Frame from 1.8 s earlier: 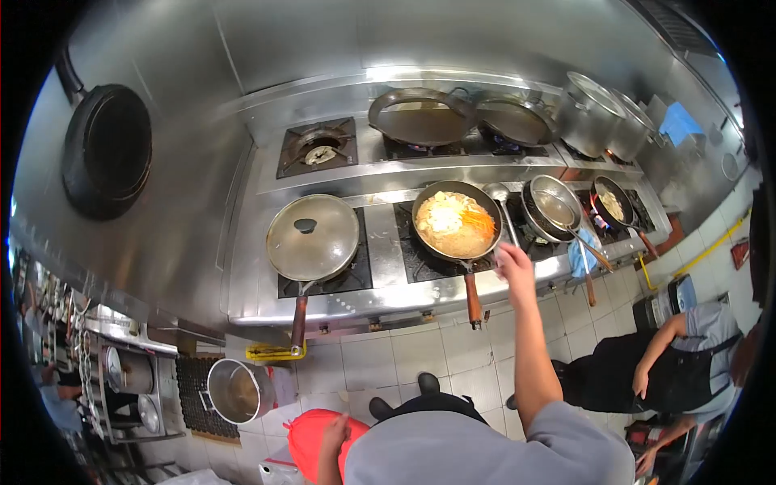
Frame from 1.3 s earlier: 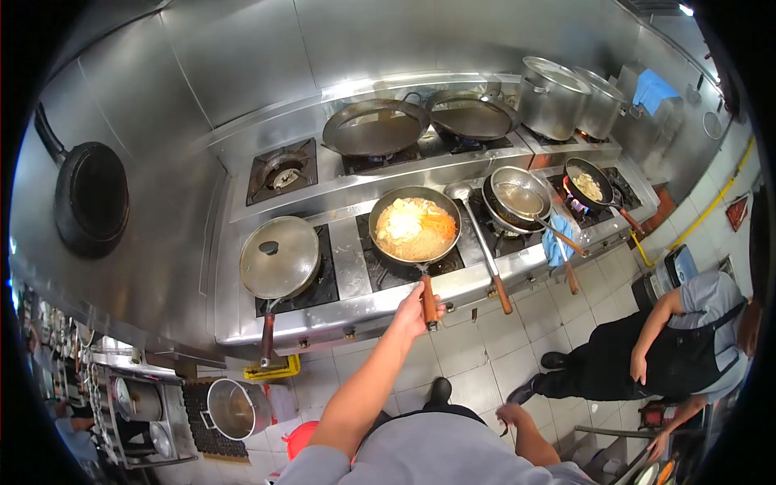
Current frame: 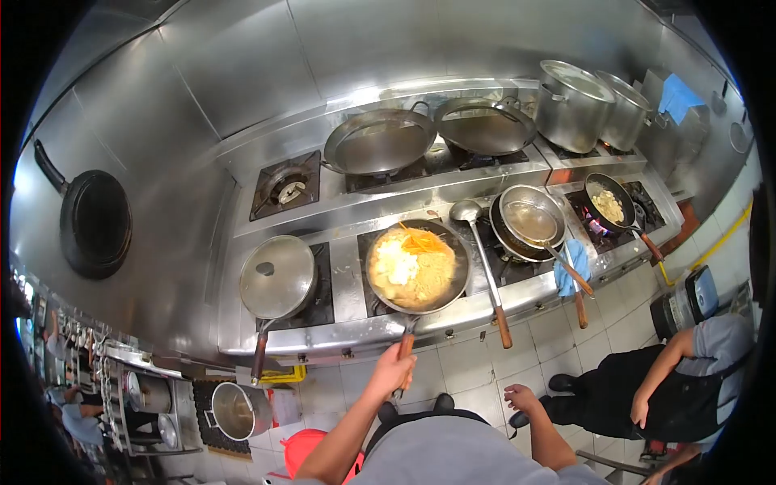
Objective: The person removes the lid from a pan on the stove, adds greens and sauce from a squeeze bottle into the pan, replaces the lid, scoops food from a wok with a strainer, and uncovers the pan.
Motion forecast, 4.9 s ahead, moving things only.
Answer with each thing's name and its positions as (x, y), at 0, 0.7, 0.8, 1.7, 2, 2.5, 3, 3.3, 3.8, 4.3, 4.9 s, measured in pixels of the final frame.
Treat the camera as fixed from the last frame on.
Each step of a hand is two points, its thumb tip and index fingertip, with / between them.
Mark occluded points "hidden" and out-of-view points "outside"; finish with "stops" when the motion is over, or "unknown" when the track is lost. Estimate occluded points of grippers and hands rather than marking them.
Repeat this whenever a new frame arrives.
wooden-handled pan of noodles and vegetables: (417, 266) (401, 256) (408, 256) stops
left hand: (416, 353)/(413, 350) (410, 338)/(408, 338) (407, 340)/(405, 338) (407, 325)/(413, 331) (408, 322)/(414, 329) (400, 364)/(406, 365) (407, 440)/(411, 438) (425, 423)/(421, 421) (511, 435)/(507, 433) (560, 449)/(552, 450) (538, 432)/(535, 426)
right hand: (506, 394)/(505, 389) (489, 400)/(490, 395) (491, 406)/(491, 401) (492, 403)/(492, 400) (496, 402)/(495, 399) (519, 422)/(519, 418) outside outside unknown

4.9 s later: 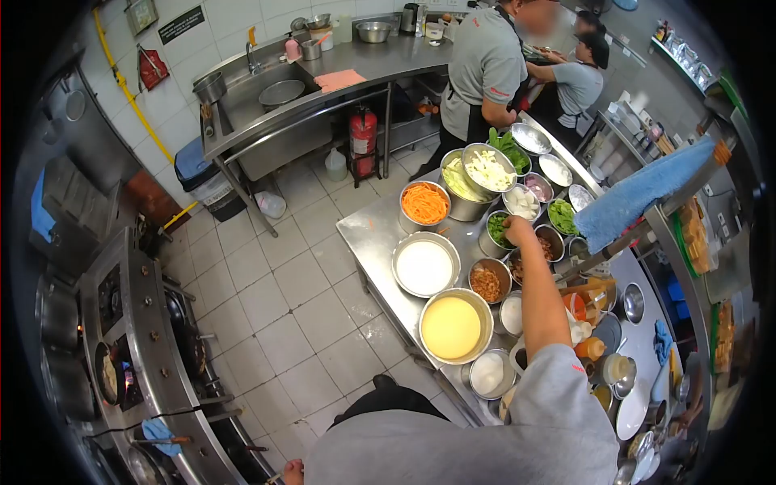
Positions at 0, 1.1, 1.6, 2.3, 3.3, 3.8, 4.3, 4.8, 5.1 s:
handful of chopped greens: (506, 224) (519, 222) (440, 248) outside outside stops
left hand: (295, 460)/(294, 457) (304, 457)/(309, 459) (316, 482)/(319, 482) outside outside outside outside outside outside
right hand: (507, 231)/(505, 221) (515, 221)/(516, 215) (430, 256)/(423, 249) outside unknown

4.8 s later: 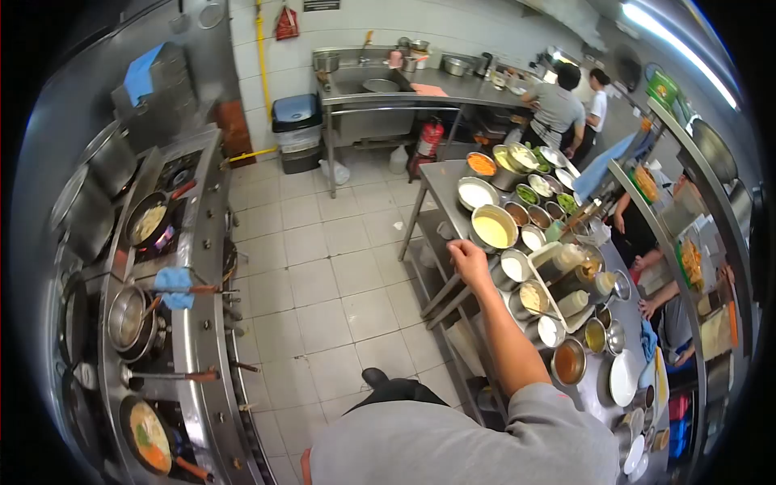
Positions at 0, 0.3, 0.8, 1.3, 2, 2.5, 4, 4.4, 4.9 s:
squeeze bottle of dark sauce: (560, 262) (560, 262) (563, 258) (557, 235) (183, 391) (156, 407) (143, 410) (150, 429) (168, 444)
left hand: (315, 451)/(314, 451) (315, 436)/(313, 436) (318, 377)/(319, 380) (313, 447)/(314, 447) outside outside outside outside outside
right hand: (444, 250)/(447, 257) (535, 225)/(544, 221) (550, 253)/(568, 246) (562, 221)/(578, 208) (151, 414)/(119, 402) (146, 435)/(133, 438) (129, 434)/(115, 431) (139, 453)/(125, 453) (146, 449)/(115, 432)

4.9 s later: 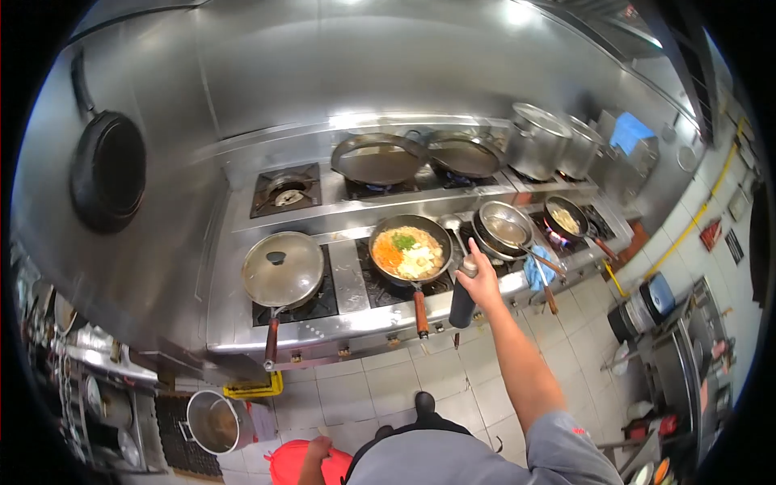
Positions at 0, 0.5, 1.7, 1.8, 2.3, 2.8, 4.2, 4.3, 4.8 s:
glass lid with black knob: (283, 268) (283, 268) (283, 268) (283, 268) (283, 268) (283, 269) (261, 286) (263, 289) (286, 287)
wooden-handled pan of noodles and vegetables: (410, 250) (410, 250) (410, 250) (410, 250) (410, 250) (410, 250) (426, 260) (427, 250) (410, 251)
squeeze bottle of dark sauce: (463, 296) (586, 457) hidden hidden hidden hidden hidden hidden hidden
left hand: (332, 439)/(331, 437) (381, 426)/(379, 426) (403, 423)/(400, 426) (391, 418)/(388, 421) (329, 317)/(329, 314) (284, 255)/(278, 243) (262, 272)/(261, 261) (265, 276)/(264, 265) (291, 273)/(291, 262)
right hand: (461, 272)/(474, 239) (595, 446)/(622, 436) unknown

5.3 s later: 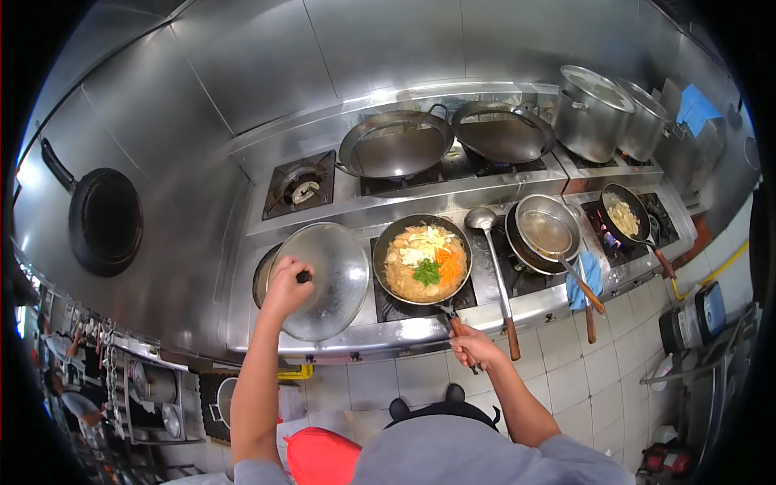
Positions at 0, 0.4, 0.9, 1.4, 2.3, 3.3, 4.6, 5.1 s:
glass lid with black knob: (319, 281) (363, 259) (413, 250) (416, 252) stops
left hand: (306, 282)/(307, 271) (360, 256)/(363, 246) (416, 244)/(422, 236) (424, 247)/(429, 239) (375, 422)/(372, 417) (347, 453)/(347, 452) (330, 455)/(331, 454) (334, 446)/(336, 445)
right hand: (452, 340)/(452, 334) (447, 326)/(440, 327) (510, 395)/(511, 391) (536, 402)/(535, 403) (573, 293)/(576, 292) (405, 247)/(401, 221) (439, 339)/(437, 334) (409, 350)/(410, 348)

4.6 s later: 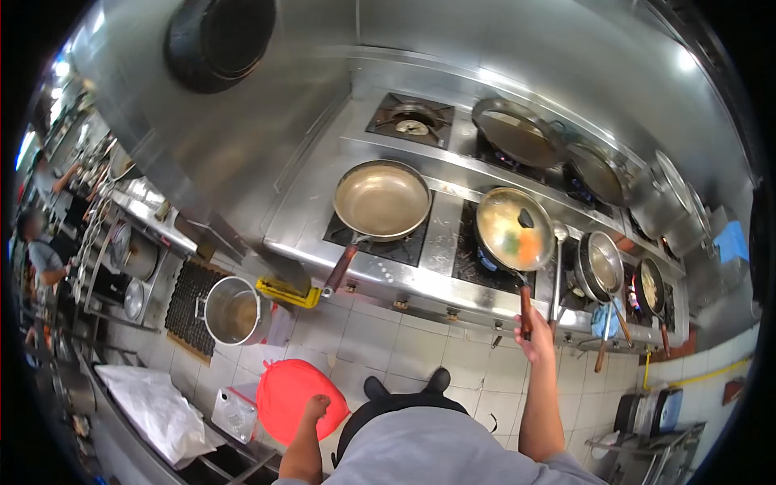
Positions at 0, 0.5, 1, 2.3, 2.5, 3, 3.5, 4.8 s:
mesh strainer with wooden handle: (605, 262) (605, 262) (605, 262) (605, 262) (605, 262) (605, 262) (605, 262) (623, 236)
left hand: (330, 398)/(329, 397) (344, 390)/(344, 390) (363, 450)/(362, 449) (323, 271)/(331, 268) (348, 275)/(344, 262) (334, 331)/(343, 327) (323, 395)/(325, 392) (377, 403)/(377, 401)
right hand: (532, 308)/(526, 304) (507, 309)/(504, 308) (495, 385)/(498, 388) (470, 437)/(469, 436) (469, 424)/(469, 422) (476, 437)/(475, 437) (465, 427)/(465, 428) (589, 309)/(588, 309)

